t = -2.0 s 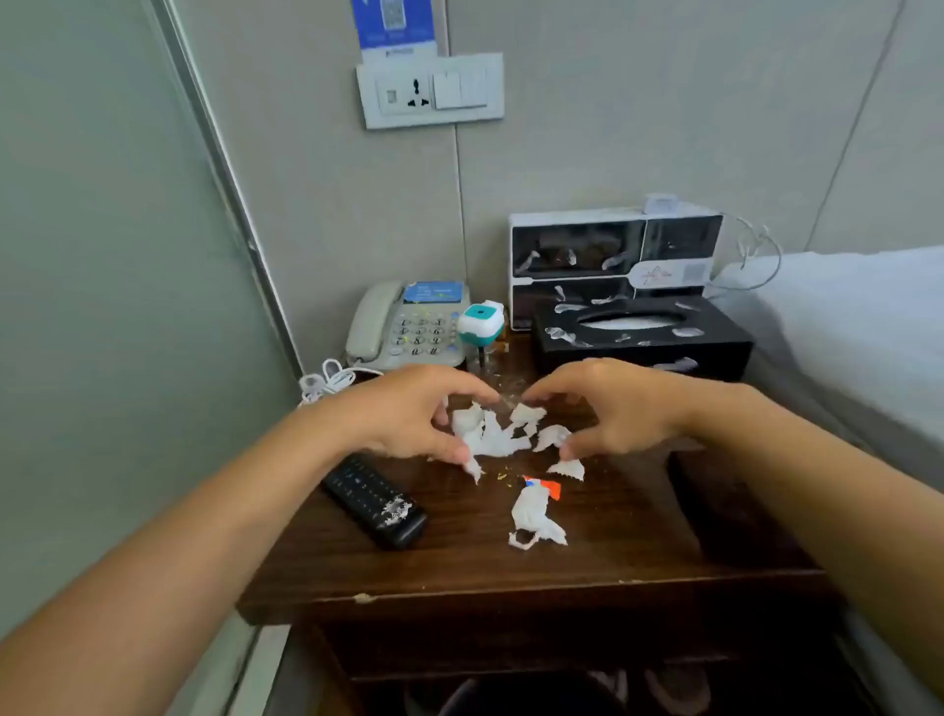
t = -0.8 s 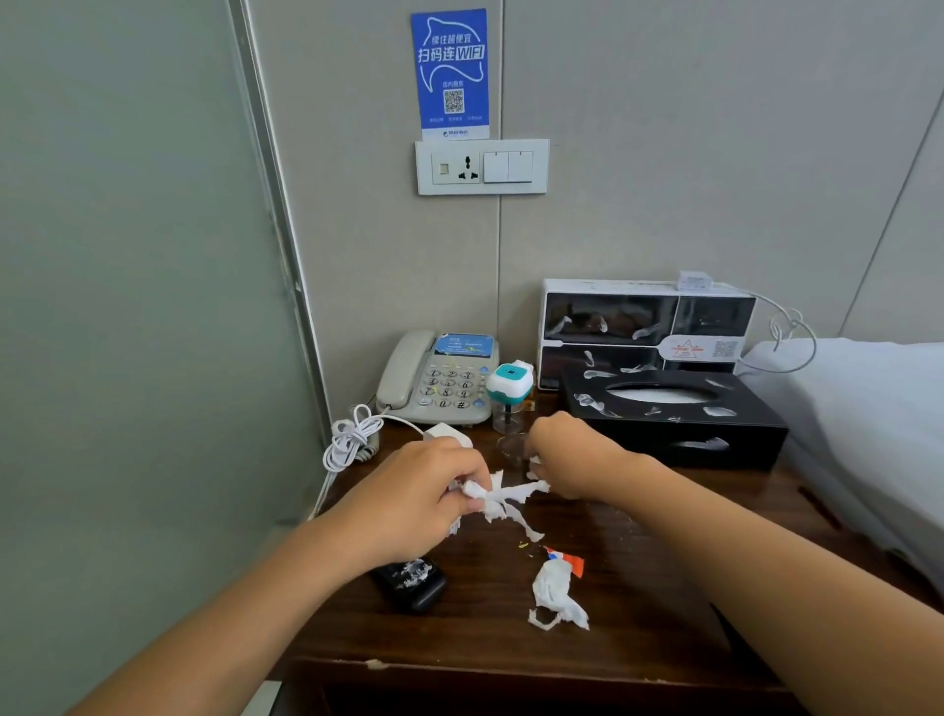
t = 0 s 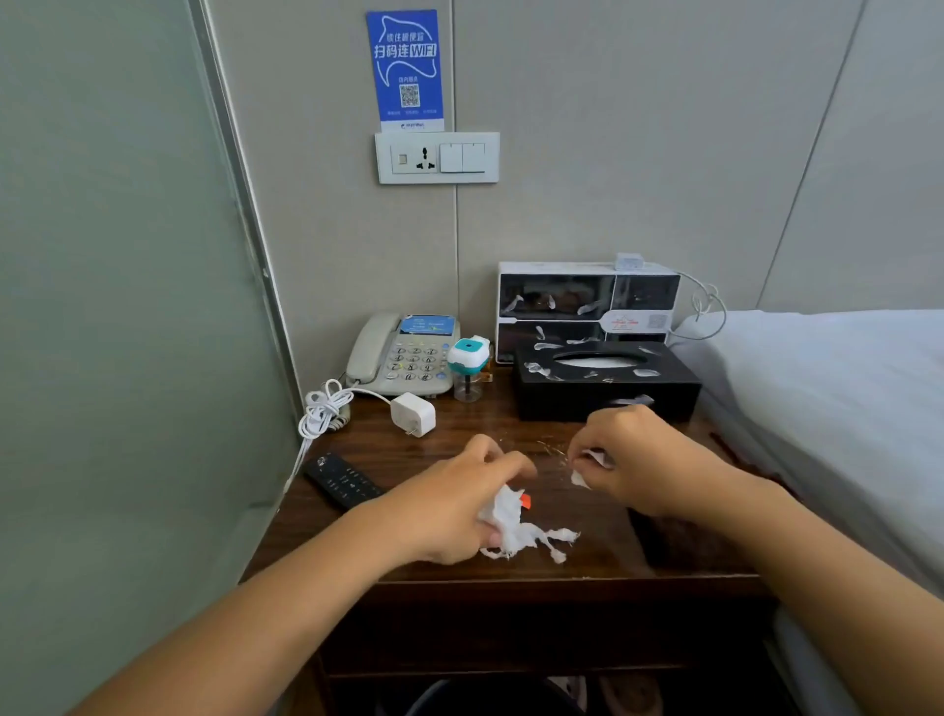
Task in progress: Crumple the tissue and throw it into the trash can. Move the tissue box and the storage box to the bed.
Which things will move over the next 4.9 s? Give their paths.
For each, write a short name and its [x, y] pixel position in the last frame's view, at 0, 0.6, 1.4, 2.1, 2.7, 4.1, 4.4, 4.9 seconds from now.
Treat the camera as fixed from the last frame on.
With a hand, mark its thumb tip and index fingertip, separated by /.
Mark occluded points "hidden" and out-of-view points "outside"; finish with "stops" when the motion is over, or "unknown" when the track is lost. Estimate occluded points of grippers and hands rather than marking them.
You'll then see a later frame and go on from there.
torn white tissue: [519, 531] [532, 535] outside outside outside hidden hidden hidden
small white tissue scraps: [588, 466] [608, 495] outside outside hidden hidden hidden hidden
crumpled tissue with orange scrap: [509, 511] [509, 521] outside hidden hidden hidden hidden hidden
black tissue box: [605, 379] [605, 379] [605, 379] [605, 379] [605, 379] [602, 389] [602, 386] [791, 371]
left hand: [501, 535]/[535, 472] [506, 532]/[528, 513] outside outside [502, 611]/[487, 574] [566, 403]/[574, 363] [573, 395]/[577, 357] [752, 367]/[769, 324]
right hand: [574, 458]/[565, 465] [586, 484]/[573, 487] outside outside [539, 623]/[534, 599] [663, 409]/[633, 366] [668, 400]/[639, 358] [924, 392]/[872, 337]

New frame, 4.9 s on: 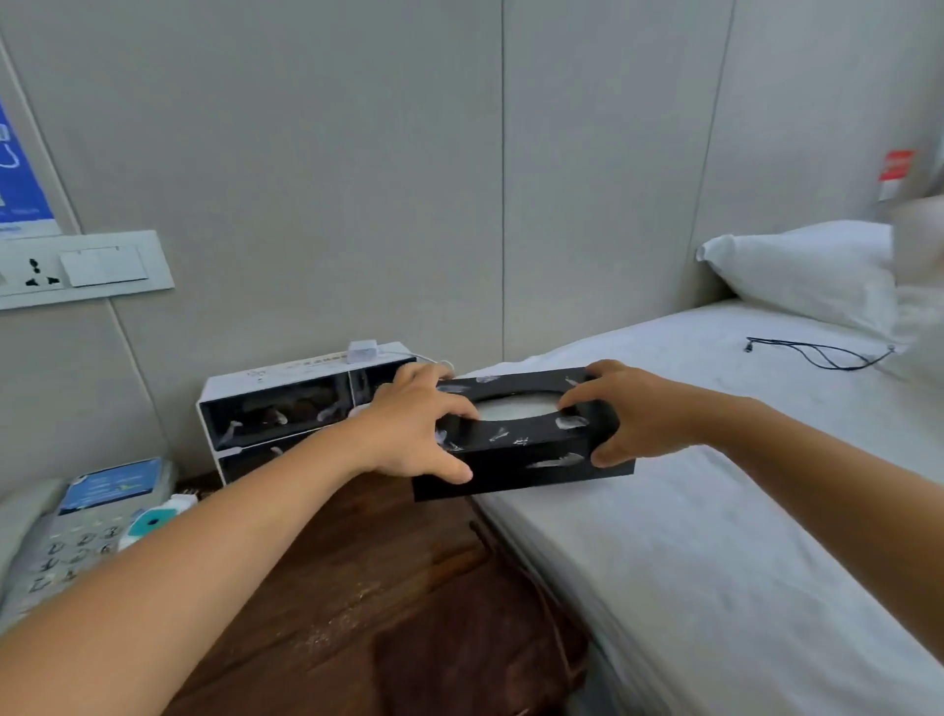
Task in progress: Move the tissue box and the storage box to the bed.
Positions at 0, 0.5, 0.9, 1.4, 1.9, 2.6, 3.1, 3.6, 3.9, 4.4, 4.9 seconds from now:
black tissue box: [524, 435] [631, 392] stops
white storage box with dark front panels: [302, 413] [302, 413] [302, 413] [302, 413] [321, 415] [433, 366] [683, 360] [809, 442] [792, 445] [806, 442] [810, 444]
left hand: [469, 474]/[480, 417] [581, 414]/[590, 374] [537, 415]/[542, 349] [275, 409]/[280, 345] [224, 430]/[236, 378] [307, 358]/[329, 300] [564, 320]/[569, 271] [700, 396]/[710, 344] [689, 404]/[708, 345] [708, 393]/[733, 325] [462, 423]/[482, 337]
right hand: [599, 463]/[558, 414] [692, 420]/[655, 380] [627, 399]/[606, 339] [394, 381]/[376, 325] [393, 387]/[376, 354] [525, 324]/[510, 277] [857, 298]/[845, 237] outside outside/[934, 340] outside/[909, 305] [570, 413]/[525, 346]

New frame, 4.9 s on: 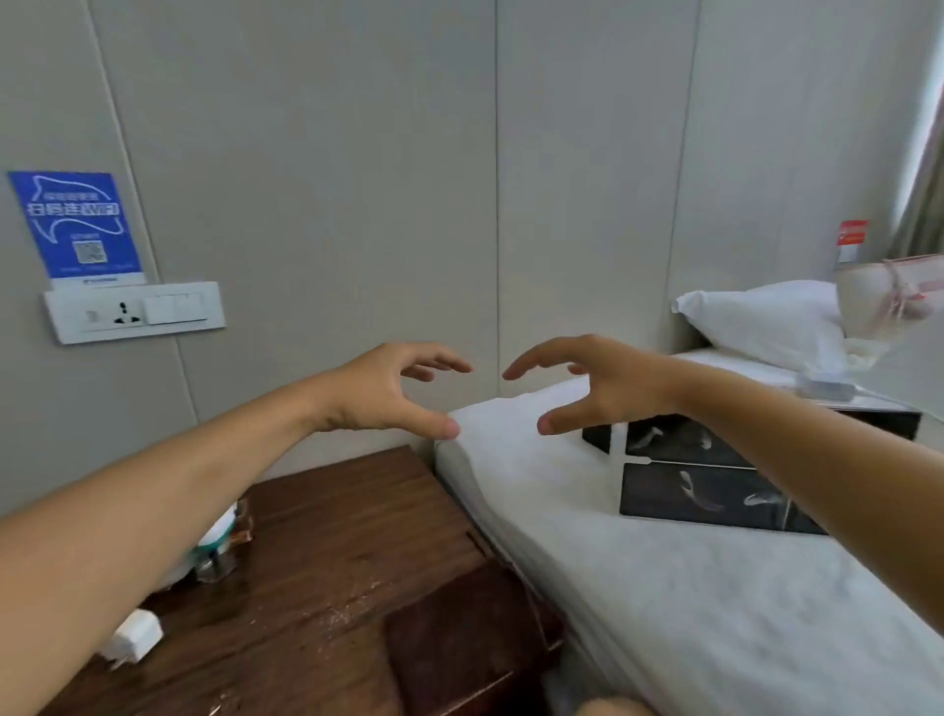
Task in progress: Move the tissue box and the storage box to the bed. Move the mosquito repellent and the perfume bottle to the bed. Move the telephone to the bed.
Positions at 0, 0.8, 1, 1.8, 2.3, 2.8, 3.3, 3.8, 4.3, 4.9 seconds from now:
white and teal mosquito repellent: [215, 534] [215, 534] [215, 534] [219, 510] [441, 410] [519, 402] [529, 406] stops
amber perfume bottle: [243, 520] [243, 520] [247, 519] [259, 518] [507, 428] [555, 442] [548, 432] [553, 440] stops
left hand: [458, 428]/[474, 368] [34, 651]/[77, 584] [88, 631]/[121, 567] [235, 530]/[214, 504] [450, 430]/[433, 413] [525, 418]/[516, 404] [533, 419]/[515, 380] [323, 493]/[317, 447] [54, 605]/[65, 519] [72, 658]/[69, 513]
right hand: [537, 423]/[505, 375] [204, 570]/[172, 514] [209, 560]/[197, 485] [253, 518]/[259, 495] [497, 429]/[515, 430] [553, 440]/[562, 440] [518, 425]/[527, 397] [334, 467]/[335, 435] [147, 568]/[157, 491] [94, 648]/[132, 511]

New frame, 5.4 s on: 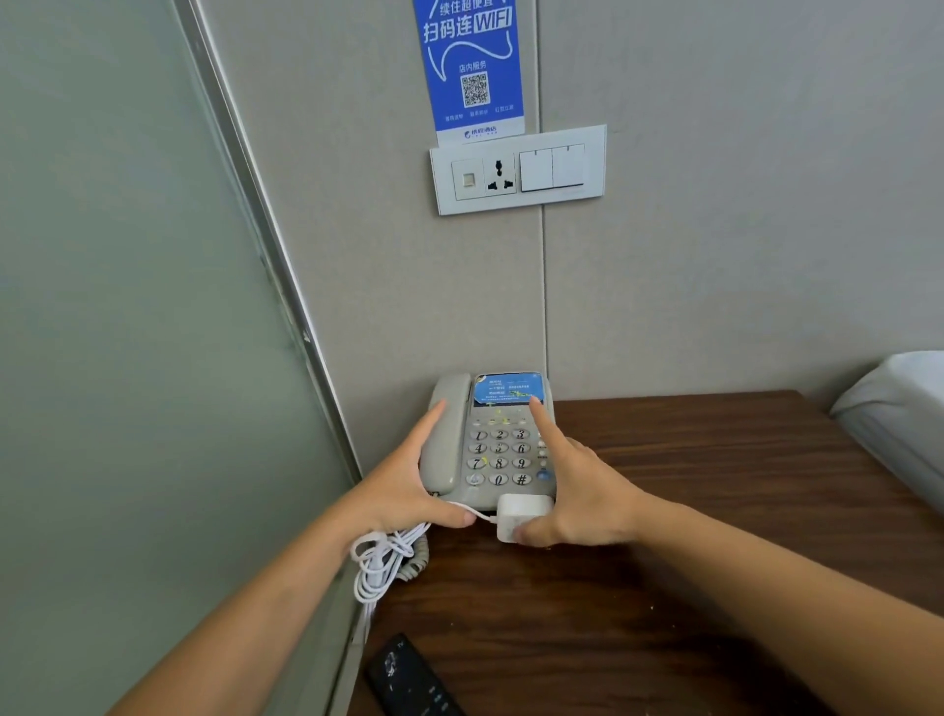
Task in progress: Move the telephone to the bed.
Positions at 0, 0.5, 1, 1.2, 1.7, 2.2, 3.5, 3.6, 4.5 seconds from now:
grey corded telephone: [488, 440] [497, 433] [529, 406] [546, 417] [582, 404] [793, 314] outside outside outside
white charger with bundled cable: [522, 518] [540, 511] [585, 505] [598, 544] stops
left hand: [474, 529]/[445, 404] [482, 538]/[436, 408] [535, 518]/[474, 364] [557, 525]/[496, 373] [606, 511]/[528, 364] outside/[796, 230] outside outside outside/[902, 302]
right hand: [508, 541]/[535, 392] [528, 537]/[566, 382] [568, 532]/[626, 371] [587, 537]/[644, 387] [649, 470]/[673, 371] outside outside outside outside

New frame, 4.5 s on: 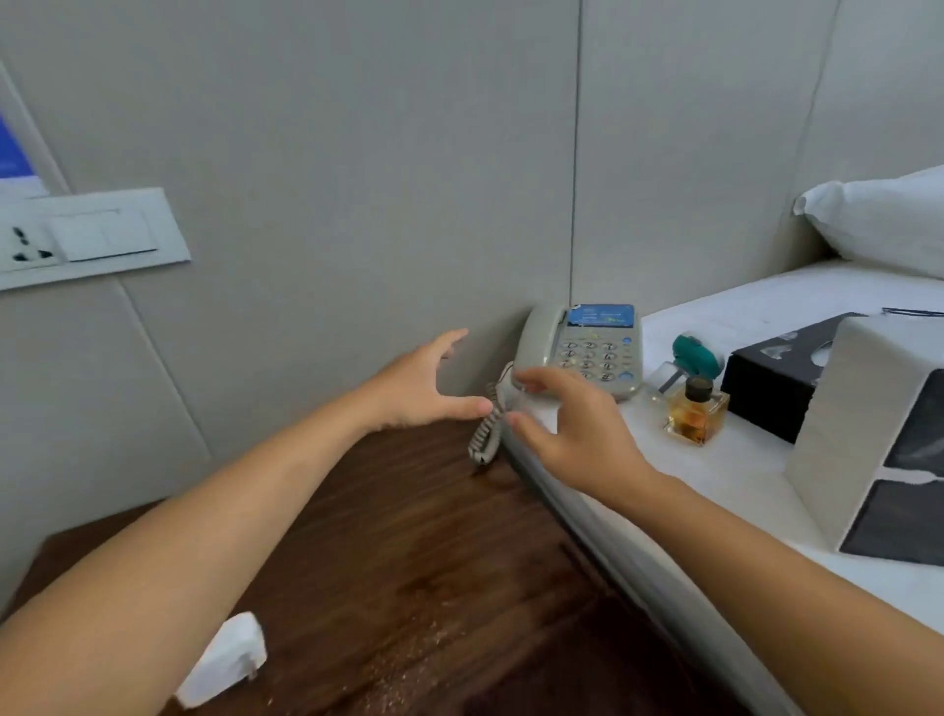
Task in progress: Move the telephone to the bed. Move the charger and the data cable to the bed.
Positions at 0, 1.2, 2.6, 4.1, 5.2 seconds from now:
white charger with bundled cable: [223, 658] [197, 633] [635, 233] [645, 336] [651, 362]
left hand: [490, 412]/[464, 332] outside [572, 293]/[554, 282] [653, 333]/[652, 301] outside
right hand: [508, 419]/[515, 377] [140, 684]/[114, 574] [643, 237]/[638, 211] [714, 304]/[691, 290] outside

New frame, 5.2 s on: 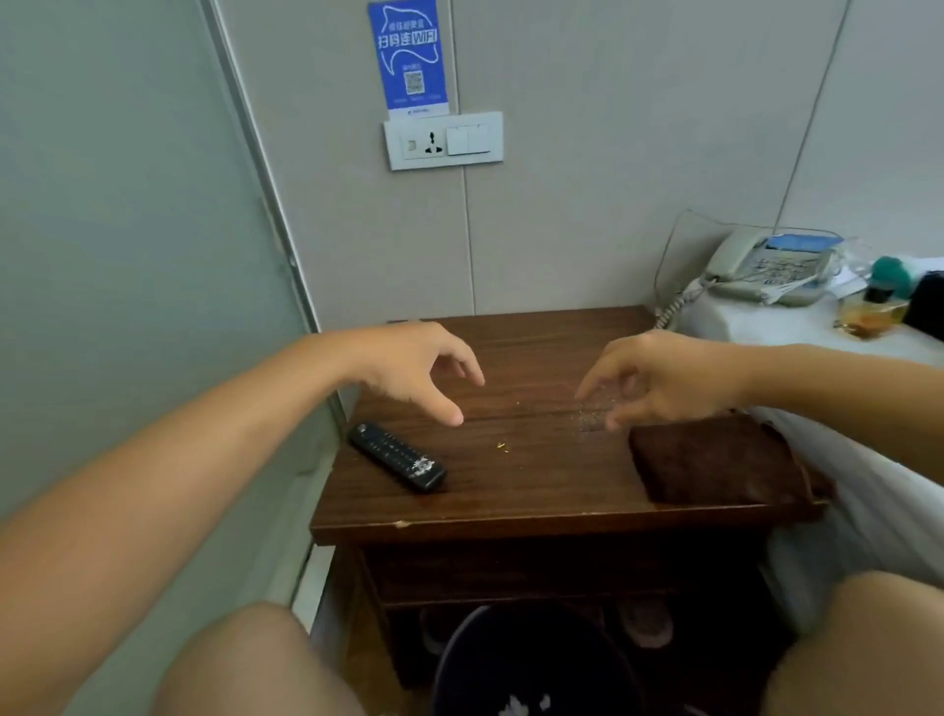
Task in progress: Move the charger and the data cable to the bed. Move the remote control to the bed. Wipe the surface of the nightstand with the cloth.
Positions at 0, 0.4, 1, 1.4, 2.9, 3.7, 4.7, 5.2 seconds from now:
black remote control: [397, 456] [400, 460] [426, 452] [423, 453] [889, 336] [866, 340] stops
dark brown cloth: [723, 461] [723, 461] [723, 461] [723, 461] [723, 461] [702, 466] [645, 384] [623, 446]
left hand: [463, 417]/[484, 384] [359, 478]/[408, 440] [402, 456]/[424, 434] [395, 468]/[426, 438] [860, 352]/[855, 344] [622, 362]/[622, 341] [497, 397]/[502, 392] [504, 402]/[510, 393]
right hand: [604, 428]/[576, 402] [437, 488]/[453, 437] [514, 473]/[535, 419] [524, 473]/[533, 417] [805, 397]/[811, 380] [674, 463]/[679, 420] [629, 379]/[618, 359] [625, 459]/[588, 432]

